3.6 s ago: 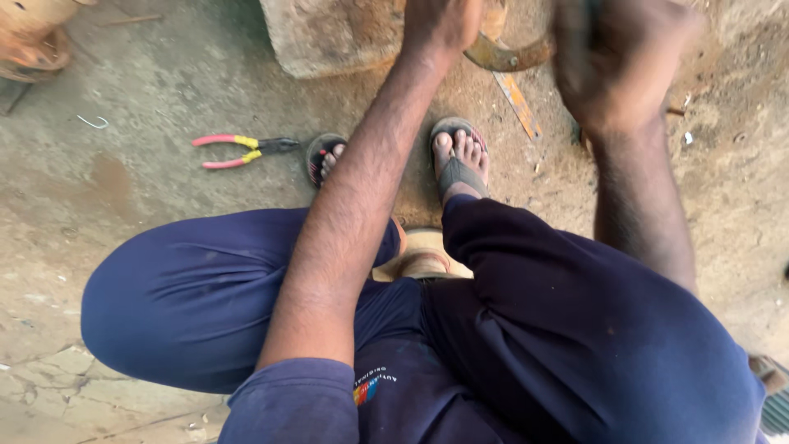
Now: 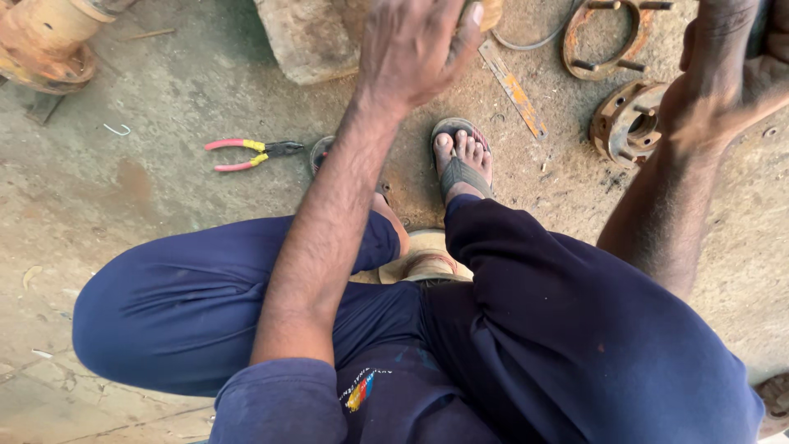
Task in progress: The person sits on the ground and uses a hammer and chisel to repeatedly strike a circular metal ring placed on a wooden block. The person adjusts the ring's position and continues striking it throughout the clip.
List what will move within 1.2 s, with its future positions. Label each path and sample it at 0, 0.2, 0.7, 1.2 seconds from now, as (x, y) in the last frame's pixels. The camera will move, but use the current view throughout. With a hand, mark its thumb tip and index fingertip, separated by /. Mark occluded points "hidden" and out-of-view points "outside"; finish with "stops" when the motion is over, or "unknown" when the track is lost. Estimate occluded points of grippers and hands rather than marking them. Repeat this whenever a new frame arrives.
rusty metal ring: (483, 12) (485, 18) (488, 33) (472, 22)
dark flat metal bar (chisel): (758, 31) (744, 38) (715, 39) (564, 80)
right hand: outside/(703, 17) (730, 2)/(699, 17) (699, 36)/(678, 45) (581, 108)/(577, 103)

